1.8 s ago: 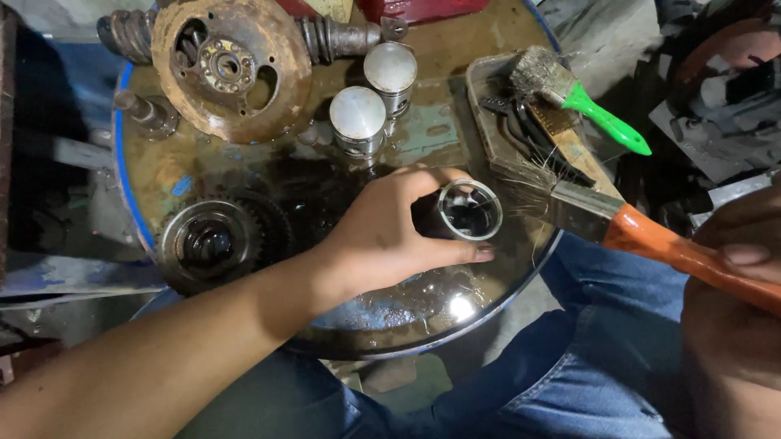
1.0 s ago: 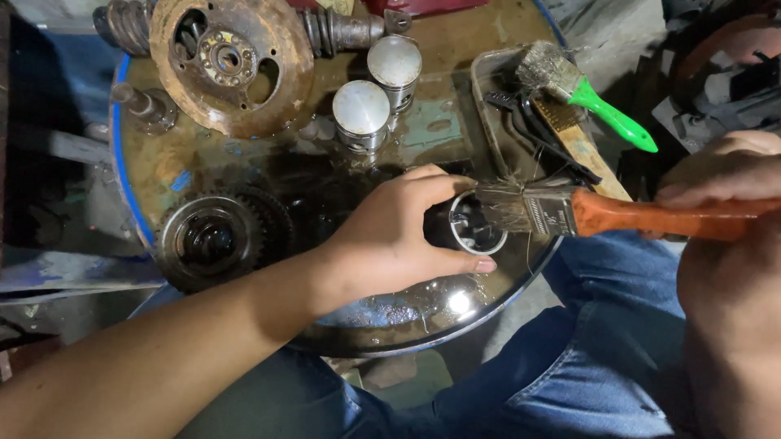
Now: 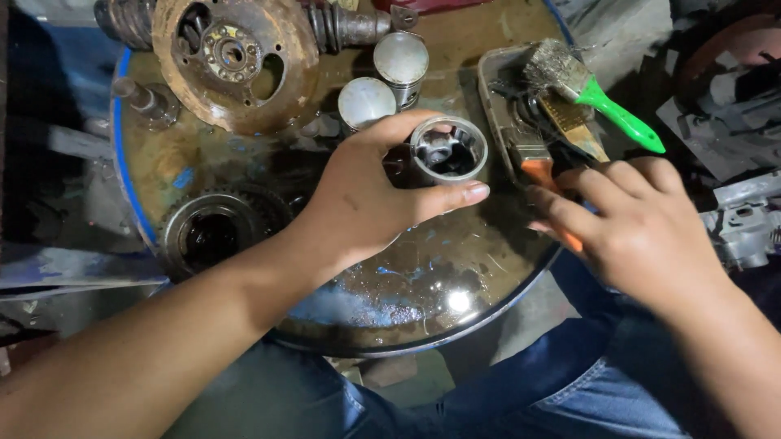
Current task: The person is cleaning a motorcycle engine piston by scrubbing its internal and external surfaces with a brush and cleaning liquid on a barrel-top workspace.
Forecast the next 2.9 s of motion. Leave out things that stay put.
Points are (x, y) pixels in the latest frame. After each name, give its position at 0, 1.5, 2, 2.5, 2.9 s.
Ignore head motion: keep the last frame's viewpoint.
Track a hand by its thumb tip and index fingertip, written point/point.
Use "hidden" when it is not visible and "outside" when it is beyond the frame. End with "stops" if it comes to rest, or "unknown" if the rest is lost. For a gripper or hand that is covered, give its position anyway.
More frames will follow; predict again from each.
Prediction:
orange-handled paintbrush: (539, 179) (529, 169) (530, 169) (542, 165) (613, 161)
left hand: (482, 191)/(470, 150) (489, 208)/(467, 144) stops
right hand: (535, 222)/(538, 192) (524, 209)/(524, 185) (526, 213)/(519, 179) (540, 214)/(542, 172) (598, 245)/(614, 186)

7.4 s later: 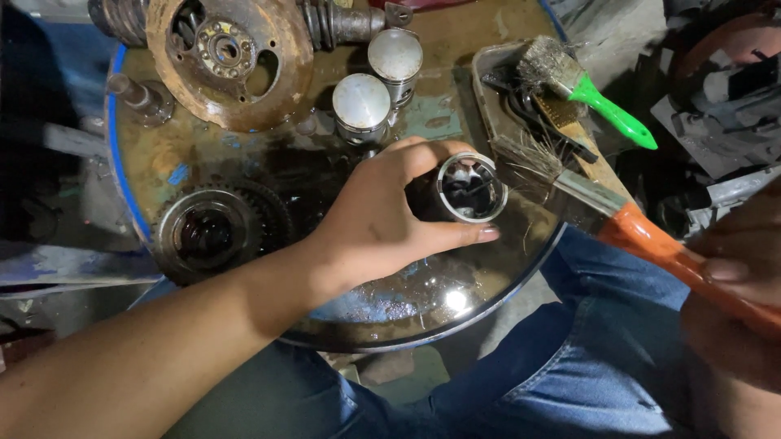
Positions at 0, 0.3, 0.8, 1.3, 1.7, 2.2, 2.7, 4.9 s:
metal engine piston: (461, 190) (459, 185) (452, 173) (435, 147) (439, 151) (442, 156) (440, 155) (448, 224)
orange-handled paintbrush: (644, 240) (598, 220) (621, 176) (536, 161) (525, 166) (526, 164) (554, 173) (654, 263)
left hand: (493, 240)/(484, 168) (490, 233)/(478, 152) (487, 222)/(477, 159) (469, 191)/(449, 118) (474, 195)/(455, 129) (476, 202)/(461, 138) (473, 200)/(453, 132) (468, 267)/(480, 198)
right hand: (764, 315)/(722, 262) (742, 292)/(645, 223) (760, 236)/(665, 176) (539, 208)/(535, 163) (521, 211)/(524, 185) (520, 217)/(527, 184) (540, 233)/(553, 191) (752, 298)/(728, 286)

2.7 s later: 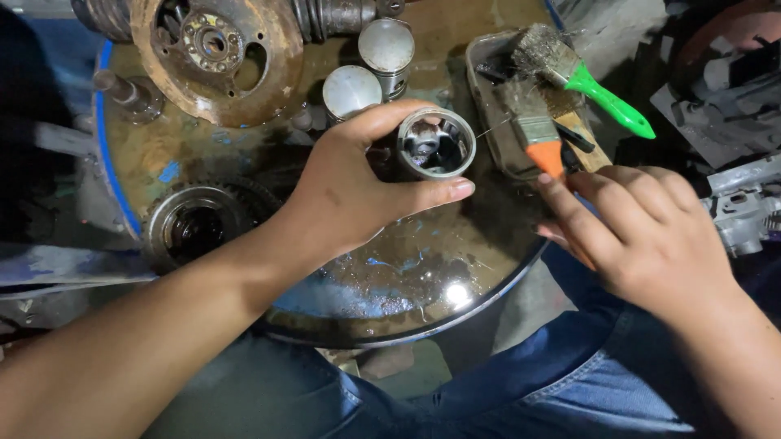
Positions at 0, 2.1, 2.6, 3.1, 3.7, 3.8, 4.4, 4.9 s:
metal engine piston: (432, 145) (442, 215) (429, 215) (425, 216) (411, 227) (407, 226) (417, 237) (420, 225)
orange-handled paintbrush: (549, 162) (652, 253) (642, 255) (619, 254) (579, 261) (569, 262) (493, 251) (466, 214)
left hand: (466, 190)/(445, 122) (462, 259)/(474, 189) (448, 255)/(458, 188) (447, 260)/(447, 192) (433, 275)/(436, 189) (431, 270)/(435, 192) (438, 285)/(438, 218) (445, 278)/(449, 205)
right hand: (536, 223)/(548, 181) (751, 287)/(726, 275) (736, 304)/(721, 295) (743, 342)/(690, 283) (692, 321)/(647, 280) (677, 322)/(628, 272) (506, 300)/(494, 238) (492, 200)/(479, 214)

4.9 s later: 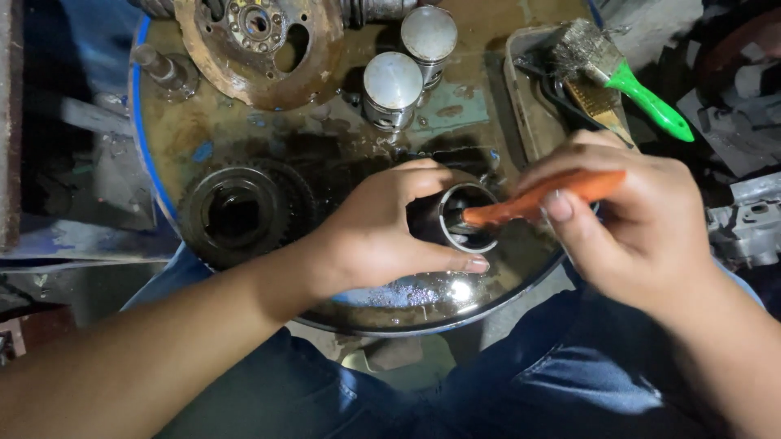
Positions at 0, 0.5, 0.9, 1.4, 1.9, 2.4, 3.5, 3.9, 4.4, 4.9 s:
metal engine piston: (458, 218) (471, 227) (479, 235) (483, 252) (489, 265) (492, 262) (472, 222) (470, 216) (473, 200) (480, 203)
orange-handled paintbrush: (515, 209) (534, 191) (548, 195) (558, 216) (557, 219) (565, 233) (518, 214) (522, 209) (531, 198) (540, 199)
left hand: (484, 273)/(486, 200) (487, 288)/(494, 235) (496, 293)/(466, 243) (490, 312)/(469, 243) (489, 312)/(498, 245) (485, 301)/(498, 231) (466, 264)/(453, 212) (467, 257)/(450, 208) (470, 240)/(484, 150) (475, 241)/(471, 177)
right hand: (547, 195)/(526, 209) (573, 145)/(539, 171) (587, 149)/(551, 173) (598, 186)/(568, 195) (601, 186)/(576, 201) (613, 218)/(577, 208) (544, 228)/(517, 194) (553, 221)/(520, 188) (563, 226)/(538, 190) (576, 213)/(544, 182)

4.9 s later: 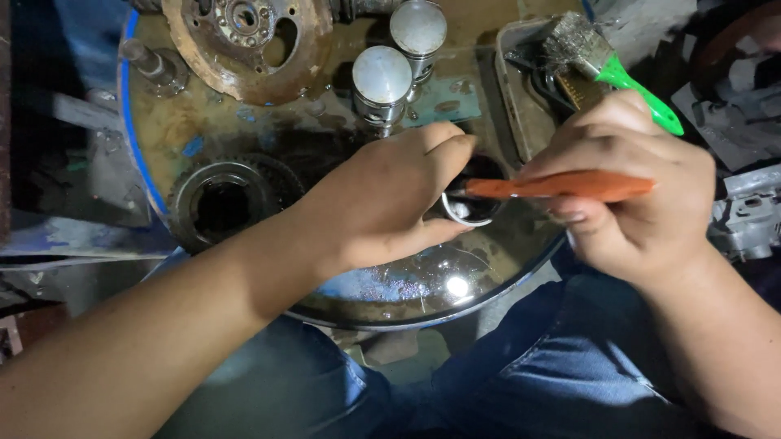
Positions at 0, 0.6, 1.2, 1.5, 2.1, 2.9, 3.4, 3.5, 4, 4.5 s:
metal engine piston: (470, 195) (462, 194) (470, 190) (471, 189) (470, 191) (464, 183) stops
orange-handled paintbrush: (527, 189) (518, 189) (527, 191) (528, 189) (542, 186) (513, 175) (509, 182) (522, 177) (509, 177) (506, 179)
left hand: (466, 233)/(462, 169) (465, 238)/(450, 179) (472, 234)/(476, 142) (473, 231)/(483, 143) (469, 233)/(471, 152) (465, 225)/(461, 164) (462, 225)/(466, 140) (463, 222)/(465, 145) (464, 221)/(471, 129) (466, 221)/(459, 150)
right hand: (562, 202)/(532, 173) (554, 200)/(516, 170) (562, 212)/(533, 179) (550, 216)/(532, 180) (589, 202)/(551, 166) (538, 185)/(513, 169) (539, 197)/(509, 175) (553, 196)/(530, 169) (540, 199)/(510, 171) (546, 189)/(506, 167)

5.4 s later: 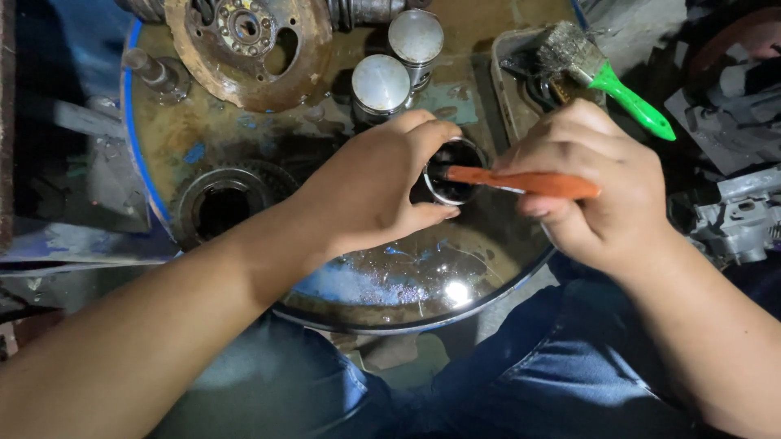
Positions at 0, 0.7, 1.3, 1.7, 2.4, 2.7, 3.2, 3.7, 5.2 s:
orange-handled paintbrush: (498, 179) (491, 199) (489, 205) (500, 186) (497, 202) (506, 196) (488, 193) (486, 193) (504, 182)
left hand: (456, 214)/(456, 133) (455, 224)/(463, 149) (450, 232)/(463, 139) (466, 228)/(464, 136) (459, 224)/(463, 142) (450, 227)/(450, 143) (451, 226)/(451, 139) (443, 222)/(450, 137) (449, 227)/(450, 145)
right hand: (524, 204)/(502, 175) (511, 232)/(488, 193) (501, 242)/(491, 196) (524, 208)/(499, 179) (518, 243)/(504, 191) (535, 232)/(515, 184) (503, 223)/(490, 190) (508, 216)/(483, 189) (534, 201)/(506, 171)

